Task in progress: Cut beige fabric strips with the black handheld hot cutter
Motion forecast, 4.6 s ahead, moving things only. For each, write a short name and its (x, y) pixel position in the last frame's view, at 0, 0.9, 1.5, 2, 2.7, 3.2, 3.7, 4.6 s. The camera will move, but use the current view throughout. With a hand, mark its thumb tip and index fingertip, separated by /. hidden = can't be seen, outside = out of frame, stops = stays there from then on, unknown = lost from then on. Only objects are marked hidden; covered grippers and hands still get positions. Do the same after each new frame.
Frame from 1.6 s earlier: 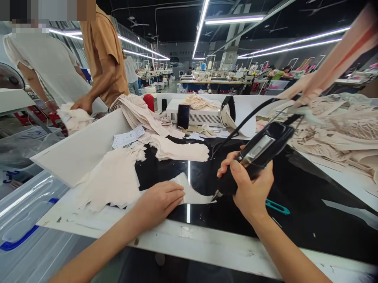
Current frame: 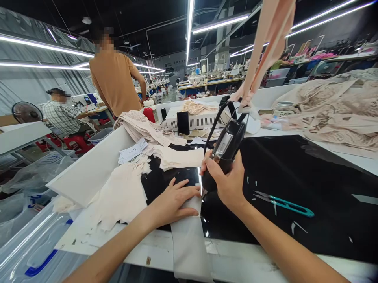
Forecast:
black handheld hot cutter: (224, 151) (227, 153) (228, 161) (227, 164) (236, 161) (245, 168) (251, 175) (235, 153)
curved beige fabric strip: (189, 232) (189, 233) (189, 232) (192, 230) (189, 212) (188, 213) (185, 218) (184, 220)
left hand: (198, 216)/(201, 200) (197, 215)/(202, 201) (198, 217)/(204, 201) (199, 211)/(198, 201) (178, 215)/(189, 216) (188, 195)/(198, 194) (190, 199)/(195, 198) (188, 200)/(192, 200)
right hand: (203, 157)/(216, 153) (204, 159)/(216, 156) (205, 167)/(216, 160) (206, 169)/(217, 161) (212, 166)/(225, 156) (216, 175)/(229, 163) (221, 179)/(236, 166) (209, 158)/(225, 149)

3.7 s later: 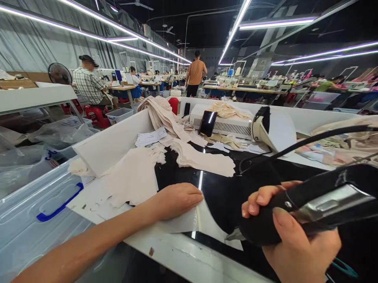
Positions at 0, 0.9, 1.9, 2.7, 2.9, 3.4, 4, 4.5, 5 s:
black handheld hot cutter: (313, 208) (291, 175) (250, 158) (257, 164) (257, 164) (267, 166) (264, 169) (261, 168) (254, 165)
left hand: (199, 202)/(203, 201) (198, 203)/(200, 203) (197, 203)/(202, 202) (198, 204)/(202, 201) (197, 205)/(202, 201) (201, 209)/(202, 210) (196, 212)/(201, 216) stops
right hand: (267, 199)/(283, 189) (252, 170)/(272, 164) (220, 157)/(235, 157) (225, 162)/(242, 162) (224, 163)/(240, 163) (233, 164)/(250, 165) (229, 169)/(247, 166) (228, 167)/(246, 165) (226, 165)/(241, 164)

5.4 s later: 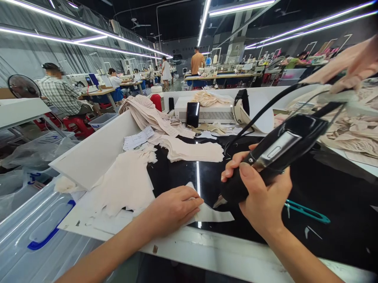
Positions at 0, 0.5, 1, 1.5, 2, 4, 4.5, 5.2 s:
black handheld hot cutter: (272, 155) (265, 156) (258, 156) (302, 167) (280, 160) hidden hidden hidden
curved beige fabric strip: (192, 211) (180, 200) (181, 199) (180, 201) (178, 202) (194, 233) (188, 263) (194, 266)
teal thread snips: (301, 209) (301, 209) (301, 209) (301, 209) (301, 209) hidden hidden (205, 238)
left hand: (201, 209)/(203, 206) (202, 213)/(204, 213) (199, 212)/(206, 212) (212, 221)/(214, 220) (209, 220)/(213, 218) (203, 223)/(191, 210) (194, 238)/(189, 233) (207, 244)/(194, 237)
right hand: (237, 161)/(250, 155) (227, 159)/(242, 153) (224, 159)/(239, 157) (247, 173)/(269, 163) (238, 166)/(257, 157) unknown

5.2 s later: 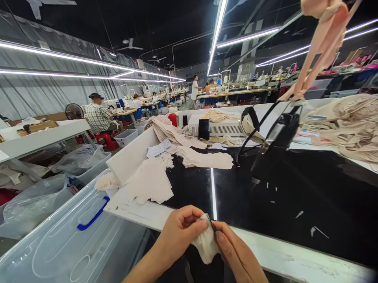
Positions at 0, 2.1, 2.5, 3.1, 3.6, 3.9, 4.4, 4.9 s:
curved beige fabric strip: (206, 242) (227, 248) (221, 226) (200, 216) (198, 168) (206, 160) (207, 164) (201, 162)
teal thread snips: (216, 231) hidden (292, 206) stops
left hand: (214, 221)/(206, 225) (235, 250)/(226, 252) (209, 200)/(208, 210) (193, 201)/(203, 215) (189, 149)/(186, 161) (193, 145)/(189, 151) (191, 156)/(188, 159) (191, 154)/(189, 151)

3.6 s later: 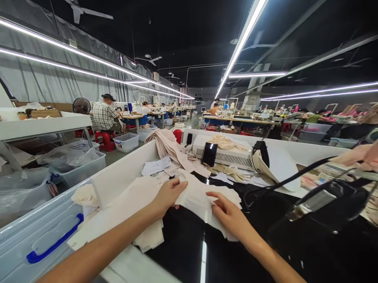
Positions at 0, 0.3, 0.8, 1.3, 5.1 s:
curved beige fabric strip: (198, 200) (208, 189) (207, 193) (201, 191) (211, 195)
left hand: (193, 179)/(186, 190) (196, 170)/(190, 176) (191, 181)/(187, 183) (191, 179)/(190, 174) (194, 250)/(180, 264)
right hand: (211, 204)/(205, 196) (232, 189)/(226, 183) (229, 190)/(226, 183) (217, 195)/(213, 194) outside

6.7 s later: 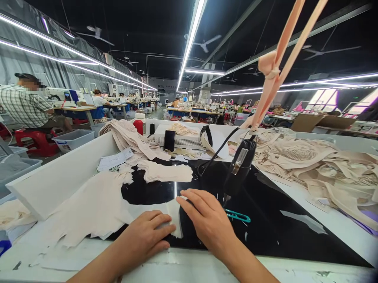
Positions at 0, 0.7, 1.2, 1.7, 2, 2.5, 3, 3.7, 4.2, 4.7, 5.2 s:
black handheld hot cutter: (239, 167) (225, 168) (224, 176) (220, 187) (216, 186) (213, 185) (213, 183) (208, 183) stops
left hand: (168, 242)/(175, 231) (169, 243)/(177, 230) (172, 238)/(175, 229) (183, 236)/(179, 240) (183, 236)/(181, 241) (184, 231)/(184, 233) (181, 232)/(185, 235) (180, 243)/(184, 238) (179, 241)/(183, 238) stops
right hand: (194, 206)/(177, 199) (212, 168)/(221, 160) (204, 176)/(218, 173) (204, 194)/(213, 174) (201, 191)/(210, 173) (197, 192)/(208, 177) (197, 191)/(208, 177) (197, 192)/(209, 177) (197, 191)/(209, 177) (198, 190)/(209, 177) (197, 186)/(209, 175)

